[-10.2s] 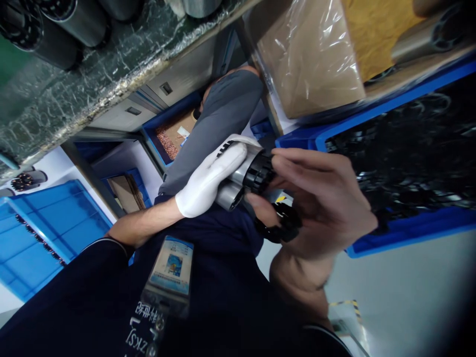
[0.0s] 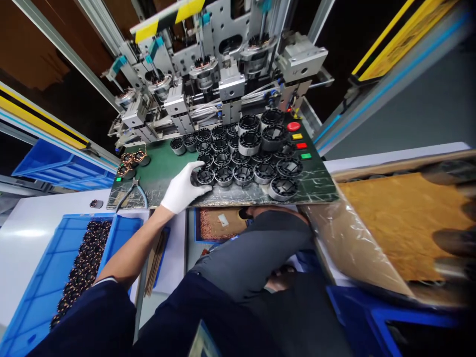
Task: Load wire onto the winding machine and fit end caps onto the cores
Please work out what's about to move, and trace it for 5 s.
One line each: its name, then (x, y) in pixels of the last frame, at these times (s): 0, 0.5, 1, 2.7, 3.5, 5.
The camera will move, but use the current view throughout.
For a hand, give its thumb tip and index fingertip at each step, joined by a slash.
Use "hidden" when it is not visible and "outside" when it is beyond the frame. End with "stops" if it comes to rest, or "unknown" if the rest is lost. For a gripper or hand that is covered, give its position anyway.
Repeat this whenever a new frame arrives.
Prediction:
black plastic end cap: hidden hidden hidden (340, 329) (350, 336) (338, 333)
left hand: (208, 189)/(203, 166) (307, 220)/(318, 182) (452, 248)/outside unknown

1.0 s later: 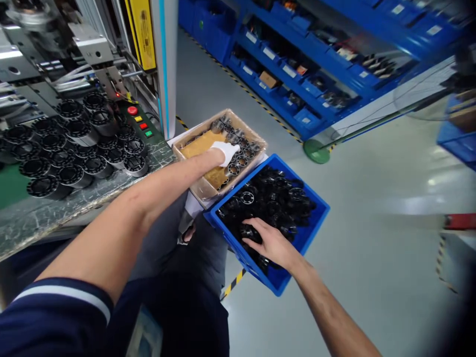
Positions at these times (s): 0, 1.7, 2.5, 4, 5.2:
black plastic end cap: hidden (179, 233) (185, 232) (181, 236) (175, 223)
black plastic end cap: hidden hidden (195, 239) (193, 243) (179, 241)
right hand: (244, 236)/(242, 224) (181, 242)/(176, 223) (187, 244)/(184, 220) (184, 249)/(183, 221) (171, 251)/(171, 226)

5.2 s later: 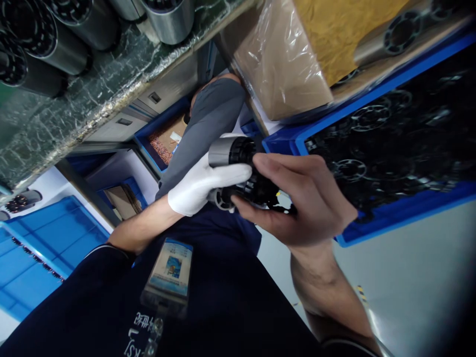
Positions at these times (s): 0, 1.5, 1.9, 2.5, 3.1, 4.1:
steel cylindrical stator core: (222, 154) hidden (223, 157) (232, 169) (241, 175) (222, 158)
steel cylindrical stator core: (222, 198) hidden (220, 195) (232, 209) (232, 208) (224, 196)
black plastic end cap: (242, 154) hidden hidden (215, 167) hidden (206, 156)
black plastic end cap: (257, 188) (252, 168) hidden hidden hidden hidden
black plastic end cap: hidden (267, 200) (258, 201) (260, 192) (262, 181) (237, 160)
black plastic end cap: hidden hidden hidden hidden (293, 199) (283, 180)
right hand: (231, 194)/(252, 164) (229, 188)/(259, 164) (223, 211)/(234, 187) unknown

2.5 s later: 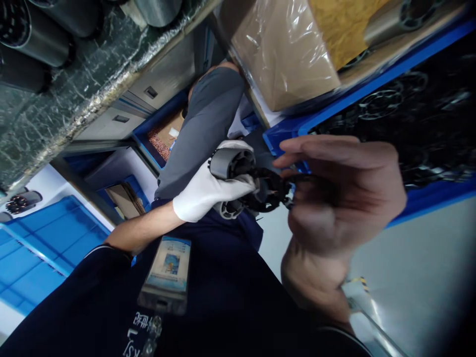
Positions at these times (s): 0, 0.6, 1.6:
steel cylindrical stator core: (230, 164) (239, 170) (219, 152)
steel cylindrical stator core: (231, 206) (230, 206) (222, 193)
black plastic end cap: (212, 163) hidden (202, 151)
black plastic end cap: (259, 187) (262, 176) (235, 155)
black plastic end cap: hidden (296, 195) (285, 174)
left hand: (262, 184)/(246, 152) (239, 149)/(260, 154) (249, 163)/(239, 143)

